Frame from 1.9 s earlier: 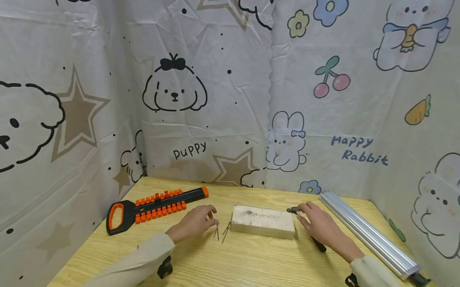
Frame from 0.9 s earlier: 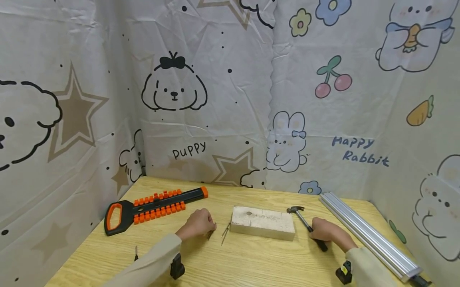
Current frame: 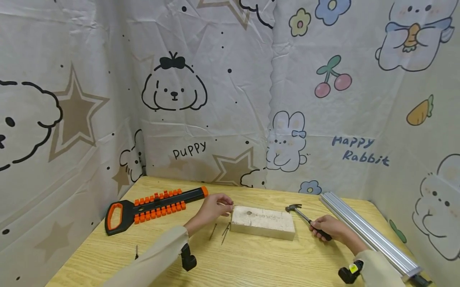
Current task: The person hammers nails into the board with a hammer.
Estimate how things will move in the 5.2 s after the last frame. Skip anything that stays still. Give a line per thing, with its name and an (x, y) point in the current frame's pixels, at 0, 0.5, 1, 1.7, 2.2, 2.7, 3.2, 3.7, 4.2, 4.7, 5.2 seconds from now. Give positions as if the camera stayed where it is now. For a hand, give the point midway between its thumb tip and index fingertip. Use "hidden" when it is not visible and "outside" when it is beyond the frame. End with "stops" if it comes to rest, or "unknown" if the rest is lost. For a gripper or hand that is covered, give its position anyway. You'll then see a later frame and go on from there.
small claw hammer: (308, 221) (302, 201) (290, 199) (283, 202) (283, 200) (295, 201) (298, 204) (299, 203) (300, 200) (300, 203) (301, 199)
metal nail: hidden hidden (253, 210) (255, 210) (256, 209) (268, 209) (273, 210) (275, 209) stops
left hand: (233, 204) (249, 203) (254, 203) (255, 204) (256, 203) (269, 203) (274, 205) (276, 204) stops
right hand: (308, 225) (304, 209) (294, 206) (287, 207) (287, 206) (299, 208) (302, 209) (302, 208) (302, 206) (304, 206) (306, 204)

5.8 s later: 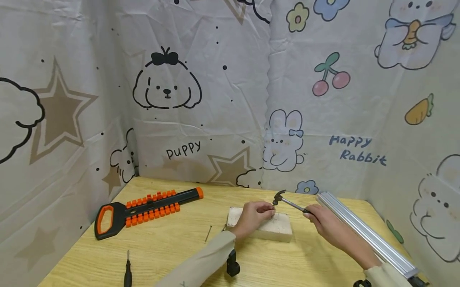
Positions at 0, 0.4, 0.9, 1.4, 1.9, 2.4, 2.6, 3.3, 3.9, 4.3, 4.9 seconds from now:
small claw hammer: (297, 206) (298, 205) (302, 204) (305, 207) (305, 207) (302, 214) (302, 215) (301, 214) (299, 208) (297, 202) (296, 198)
metal nail: (208, 233) (208, 233) (208, 233) (208, 233) (208, 233) (202, 237) (202, 237) (205, 229) (232, 211) (251, 211) (266, 211)
left hand: (274, 209) (274, 210) (274, 209) (243, 198) (207, 214) (206, 229) (205, 225) (212, 217) (236, 201) (255, 201) (267, 203)
right hand: (302, 210) (302, 212) (304, 212) (304, 217) (305, 217) (303, 222) (303, 224) (301, 224) (300, 215) (298, 209) (297, 205)

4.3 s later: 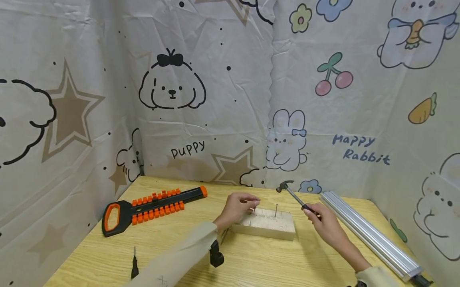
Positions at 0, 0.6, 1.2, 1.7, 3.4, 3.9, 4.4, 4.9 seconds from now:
metal nail: (254, 209) (269, 210) stops
left hand: (259, 200) (270, 202) (273, 205) stops

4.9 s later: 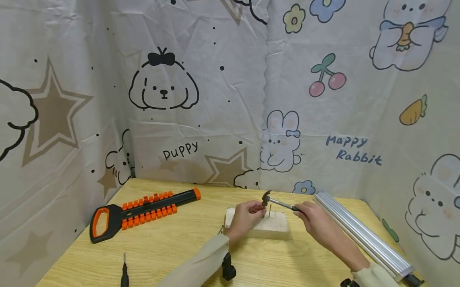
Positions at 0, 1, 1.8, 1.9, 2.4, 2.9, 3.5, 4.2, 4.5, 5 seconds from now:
metal nail: hidden hidden (219, 232) (219, 232) (216, 236) (211, 231) (237, 212) (256, 212) stops
left hand: (265, 208) (264, 208) (223, 218) (221, 223) (216, 232) (216, 219) (240, 202) (258, 205) stops

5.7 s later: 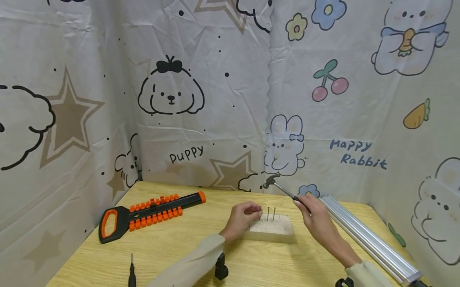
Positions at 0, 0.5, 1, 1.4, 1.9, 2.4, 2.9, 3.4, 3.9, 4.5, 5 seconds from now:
small claw hammer: (289, 194) (286, 199) (286, 204) (286, 201) (285, 194) (286, 197) (287, 199) (289, 205) (286, 208) (293, 205) (290, 204)
left hand: (262, 210) (261, 210) (261, 211) (260, 210) (261, 210) (261, 211) (261, 211) (260, 210) (259, 209) (230, 221) (216, 241)

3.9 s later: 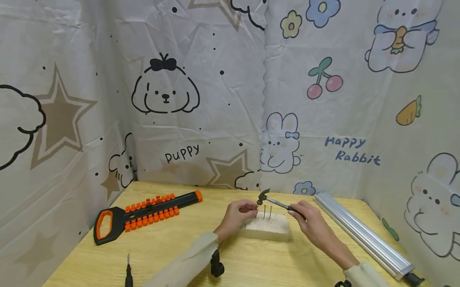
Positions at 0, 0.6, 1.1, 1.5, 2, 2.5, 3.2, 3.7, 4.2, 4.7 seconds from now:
small claw hammer: (282, 206) (289, 203) (286, 201) (287, 198) (280, 203) (281, 202) (278, 201) (276, 201) (274, 202) (277, 189)
metal nail: hidden (221, 243) (218, 236) (212, 229) (229, 215) (244, 209) (248, 211) stops
left hand: (256, 207) (227, 219) (214, 239) (216, 230) (231, 210) (246, 201) (250, 203) stops
right hand: (287, 208) (294, 207) (291, 206) (290, 203) (284, 207) (284, 205) (282, 205) (280, 205) (278, 205) (281, 196)

